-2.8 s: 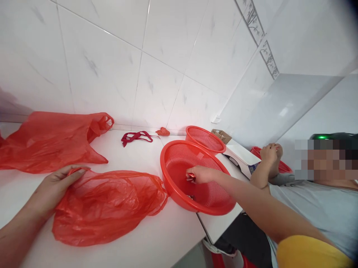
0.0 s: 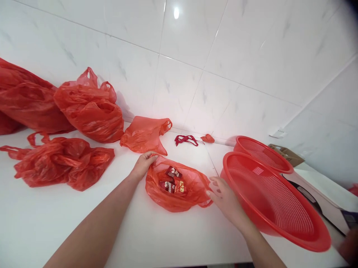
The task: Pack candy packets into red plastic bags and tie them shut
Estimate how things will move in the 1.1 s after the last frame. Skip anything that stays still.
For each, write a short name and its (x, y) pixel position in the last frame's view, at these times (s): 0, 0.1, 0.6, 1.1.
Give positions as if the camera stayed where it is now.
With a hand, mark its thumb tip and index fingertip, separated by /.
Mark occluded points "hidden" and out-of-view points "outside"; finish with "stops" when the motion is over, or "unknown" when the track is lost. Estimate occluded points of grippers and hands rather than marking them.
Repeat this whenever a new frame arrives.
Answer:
red plastic bag: (176, 188) (176, 187) (184, 179) (192, 179)
bunch of candy packets: (173, 182) (173, 182) (178, 174) hidden
left hand: (158, 156)/(158, 159) (158, 156)/(157, 159) (153, 144)/(150, 142) (162, 135)/(157, 121)
right hand: (209, 190)/(210, 180) (209, 192)/(212, 181) (224, 170)/(224, 176) (234, 164)/(232, 155)

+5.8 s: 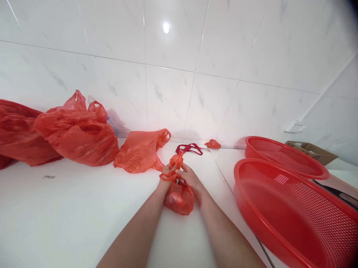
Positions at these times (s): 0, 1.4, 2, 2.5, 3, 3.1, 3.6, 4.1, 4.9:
red plastic bag: (180, 195) (183, 189) (185, 186) (183, 176) (183, 192) (173, 204) (80, 178) (72, 182) (72, 182)
thin red plastic bag: hidden hidden hidden hidden hidden hidden hidden (146, 184) (157, 188)
flat orange-red plastic bag: (140, 151) (140, 151) (140, 151) (140, 151) (140, 151) (140, 151) (140, 151) (150, 151) (163, 157)
left hand: (180, 164)/(179, 168) (180, 167)/(180, 165) (176, 163)/(179, 161) (162, 161)/(165, 161) (183, 184)/(184, 176) (175, 191)/(175, 185) (112, 178)/(81, 165) (143, 166)/(141, 164) (152, 169)/(147, 158)
right hand: (177, 170)/(175, 166) (182, 170)/(184, 167) (200, 161)/(198, 159) (210, 161)/(210, 163) (190, 164)/(191, 169) (190, 165)/(191, 170) (168, 172)/(171, 160) (153, 183)/(149, 180) (160, 169)/(157, 168)

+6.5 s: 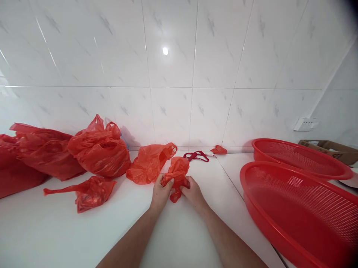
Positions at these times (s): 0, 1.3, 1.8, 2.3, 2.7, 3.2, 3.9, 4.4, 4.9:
thin red plastic bag: (177, 176) (182, 179) (186, 180) (188, 180) (194, 185) (195, 183) (190, 182) (184, 190) (186, 187)
left hand: (172, 178)/(169, 177) (185, 192)/(177, 174) (167, 182)/(165, 180) (168, 180)/(166, 182) (172, 179)/(170, 184) (194, 198)/(192, 187) (191, 195)/(198, 195) (178, 210)/(177, 187) (184, 202)/(187, 210)

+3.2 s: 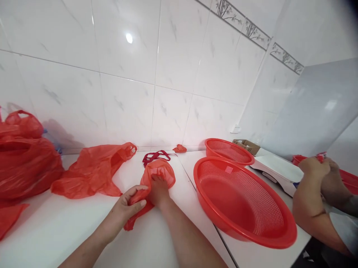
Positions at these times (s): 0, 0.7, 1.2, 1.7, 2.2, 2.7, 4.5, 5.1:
thin red plastic bag: (152, 186) (147, 185) (140, 196) (142, 192) (146, 199) (143, 202) (153, 205) (156, 209)
left hand: (148, 202)/(148, 191) (147, 199)/(155, 198) (131, 220)/(132, 194) (138, 210)/(142, 218) (148, 208)/(151, 210) (145, 216)/(144, 194) unknown
right hand: (144, 190)/(147, 182) (147, 187)/(150, 186) (157, 179)/(159, 185) (151, 188)/(156, 186) (152, 185)/(155, 181) (150, 187)/(154, 188) (151, 189)/(154, 194) (151, 192)/(152, 187)

